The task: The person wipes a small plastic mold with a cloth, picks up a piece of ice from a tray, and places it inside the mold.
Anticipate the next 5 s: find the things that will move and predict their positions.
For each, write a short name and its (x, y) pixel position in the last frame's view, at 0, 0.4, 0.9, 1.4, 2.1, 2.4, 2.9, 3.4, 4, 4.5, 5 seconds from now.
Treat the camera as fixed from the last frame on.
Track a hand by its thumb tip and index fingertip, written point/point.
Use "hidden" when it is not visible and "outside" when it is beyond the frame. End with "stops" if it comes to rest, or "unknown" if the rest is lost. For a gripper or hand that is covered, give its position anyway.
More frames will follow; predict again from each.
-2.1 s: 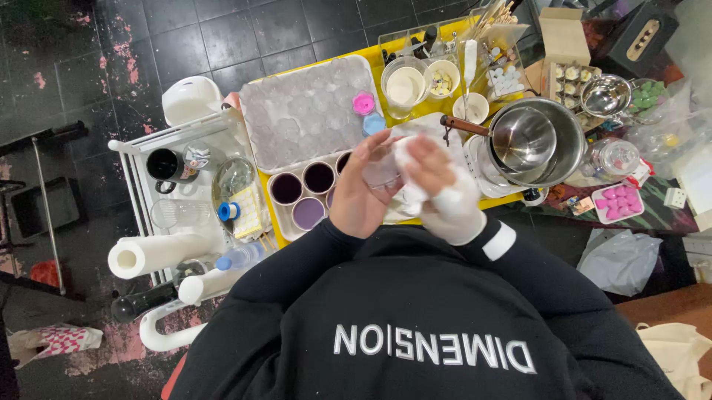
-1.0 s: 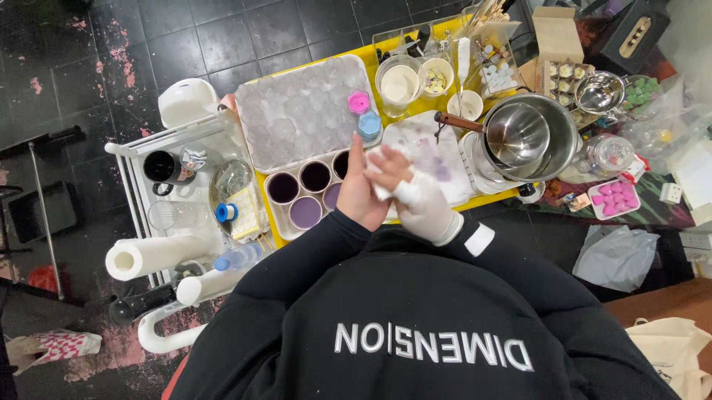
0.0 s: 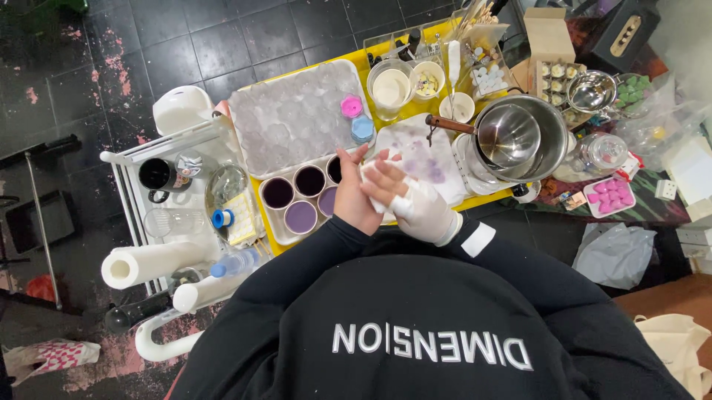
white wiping cloth: (376, 187) (397, 183) (377, 200) (385, 192) (376, 188) (374, 165) (402, 189) (388, 203) (406, 209) stops
small clear plastic mold: (355, 167) (350, 165) (357, 170) (365, 171) (361, 169) (370, 183) (371, 201) (359, 200) (241, 107) (245, 102) (245, 102)
left hand: (338, 153)/(368, 147) (309, 147)/(345, 136) (322, 144)/(359, 150) (331, 146)/(366, 145) (330, 162)/(367, 150) (349, 176)/(364, 159) (391, 208)/(376, 173) (375, 204)/(362, 174) (274, 119)/(254, 94) (270, 123)/(237, 98) (262, 124)/(229, 105)
right hand: (390, 199)/(365, 183) (420, 193)/(395, 182) (385, 214)/(365, 205) (388, 212)/(368, 208) (379, 211)/(356, 209) (392, 176)/(372, 149) (403, 180)/(383, 169) (389, 189)/(370, 184) (418, 200)/(401, 186) stops

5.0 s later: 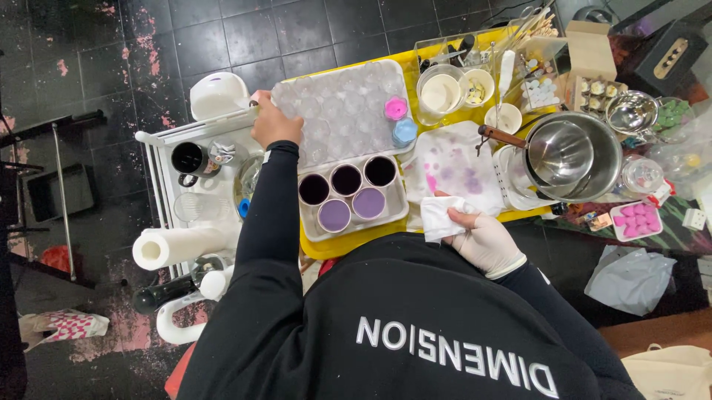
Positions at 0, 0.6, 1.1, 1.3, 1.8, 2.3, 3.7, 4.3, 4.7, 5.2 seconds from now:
white wiping cloth: (442, 218) (444, 163) (399, 190) (399, 197) (405, 197) (412, 220) (403, 192) (412, 213) (405, 185) (404, 184)
small clear plastic mold: (285, 112) (372, 166) (385, 168) (390, 169) (387, 179) (381, 174) (392, 181) (378, 170) (389, 168) (391, 174)
left hand: (299, 119)/(270, 97) (344, 150)/(374, 139) (377, 151)/(404, 146) (369, 150)/(390, 136) (359, 158)/(374, 126) (378, 157)/(376, 143) (381, 158)/(404, 144) (351, 147)/(384, 131) (356, 150)/(395, 145) (372, 154)/(396, 154)
right hand: (452, 209)/(437, 195) (450, 174)/(449, 147) (409, 196)/(389, 174) (415, 209)/(391, 199) (424, 207)/(401, 199) (422, 225)/(400, 215) (412, 207)/(393, 200) (425, 216)/(405, 202) (413, 204)/(394, 194) (413, 207)/(395, 201)

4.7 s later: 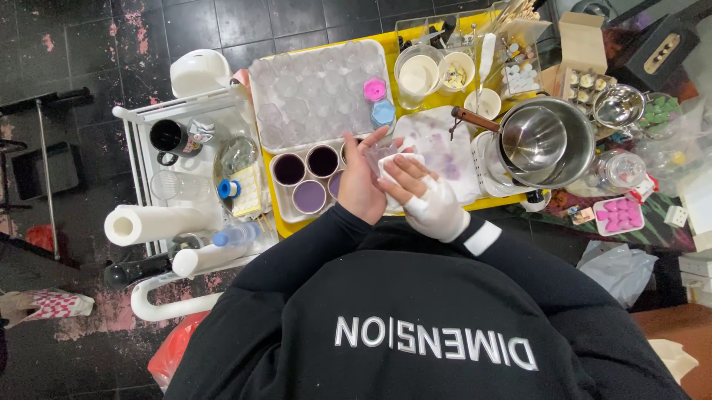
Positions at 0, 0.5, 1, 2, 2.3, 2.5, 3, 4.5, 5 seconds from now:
white wiping cloth: (394, 171) (394, 171) (388, 167) (441, 175) (453, 160) (447, 164) (400, 161) (404, 167) (449, 148)
small clear plastic mold: (379, 154) (381, 161) (372, 163) (381, 164) (383, 163) (386, 168) hidden (395, 150) (393, 162)
left hand: (346, 134)/(387, 131) (363, 139)/(388, 140) (349, 138)/(382, 138) (385, 153)/(392, 136) (377, 148)/(386, 152) (370, 144)/(395, 145) (378, 145)/(409, 144) (378, 139)/(400, 133) (379, 143)/(393, 130)
right hand: (402, 190)/(382, 180) (402, 194)/(384, 187) (402, 189)/(377, 178) (446, 184)/(437, 172) (455, 175)/(453, 154) (437, 185)/(441, 157) (404, 184)/(390, 171) (413, 190)/(394, 177) (458, 148)/(455, 128)

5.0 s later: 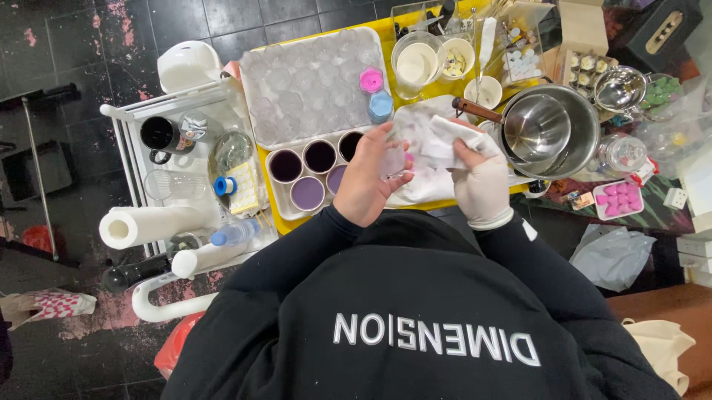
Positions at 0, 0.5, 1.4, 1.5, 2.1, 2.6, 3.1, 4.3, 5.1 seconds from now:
white wiping cloth: (447, 142) (449, 156) (435, 144) (416, 155) (432, 185) (457, 183) (445, 212) (467, 218) (473, 231)
small clear plastic mold: (390, 159) (389, 159) (391, 147) (394, 150) (386, 158) (392, 181) (395, 156) (409, 177) (413, 174)
left hand: (375, 139)/(389, 125) (403, 165)/(389, 126) (375, 138)/(381, 115) (374, 138)/(387, 114) (342, 131)/(387, 117) (313, 156)/(416, 143) (396, 168)/(383, 111) (429, 223)/(402, 135) (434, 208)/(409, 125)
right hand: (457, 143)/(453, 122) (461, 157)/(457, 137) (440, 159)/(436, 134) (422, 168)/(405, 144) (453, 190)/(435, 181) (472, 184)/(461, 173) (451, 205)/(425, 190) (473, 213)/(448, 198) (476, 224)/(432, 202)

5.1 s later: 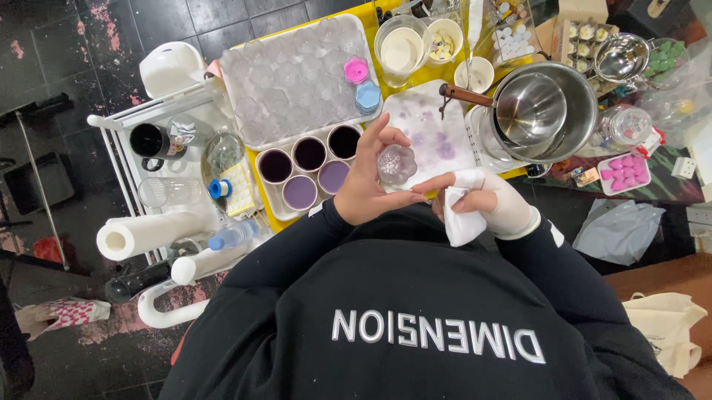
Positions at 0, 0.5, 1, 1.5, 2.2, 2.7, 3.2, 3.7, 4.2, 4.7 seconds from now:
white wiping cloth: (462, 219) (499, 198) (527, 198) (517, 196) (439, 225) (435, 226) (468, 219) (505, 178) (509, 182) (504, 178)
small clear plastic mold: (396, 164) (407, 153) (416, 153) (409, 144) (437, 142) (403, 115) (399, 115) (378, 132) (376, 133) (393, 158)
left hand: (421, 198)/(387, 114) (431, 189)/(401, 103) (435, 182)/(413, 106) (384, 132)/(401, 101) (333, 139)/(426, 88) (378, 158)/(381, 79) (379, 126)/(376, 86) (357, 135)/(359, 102) (355, 134)/(357, 102) (373, 136)/(396, 115)
right hand: (464, 212)/(419, 192) (507, 188)/(451, 174) (525, 178)/(526, 131) (513, 174)/(502, 143) (449, 223)/(408, 168) (437, 220)/(397, 156) (474, 208)/(430, 145) (509, 167)/(517, 128) (514, 172)/(508, 145) (521, 169)/(496, 144)

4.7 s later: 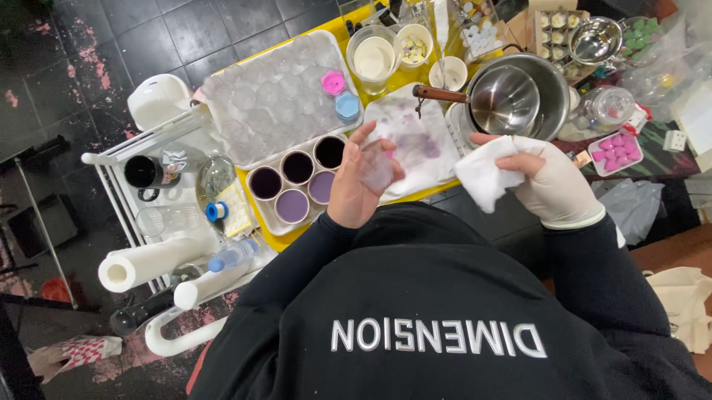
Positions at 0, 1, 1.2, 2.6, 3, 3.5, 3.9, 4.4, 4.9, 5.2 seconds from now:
white wiping cloth: (486, 173) (392, 175) (396, 177) (390, 182) (400, 170) (397, 162) (400, 159) (415, 167) stops
small clear plastic mold: (375, 166) (275, 141) (228, 120) hidden hidden hidden hidden hidden hidden hidden
small clear plastic mold: hidden hidden hidden (234, 137) (253, 138) (332, 155) (371, 159) (382, 165) (383, 163) (371, 173)
left hand: (352, 147)/(374, 124) (280, 134)/(250, 122) (240, 110)/(193, 101) (251, 138)/(206, 112) (276, 150)/(232, 109) (305, 148)/(330, 115) (393, 177)/(379, 141) (386, 189)/(399, 157) (397, 181)/(402, 149) (385, 187)/(396, 162)
right hand: (502, 163)/(475, 141) (408, 183)/(375, 172) (405, 177)/(388, 168) (406, 188)/(387, 174) (407, 171)/(397, 153) (407, 156)/(396, 135) (399, 152)/(377, 133) (422, 155)/(400, 133) (414, 159)/(394, 148) (420, 157)/(396, 136)

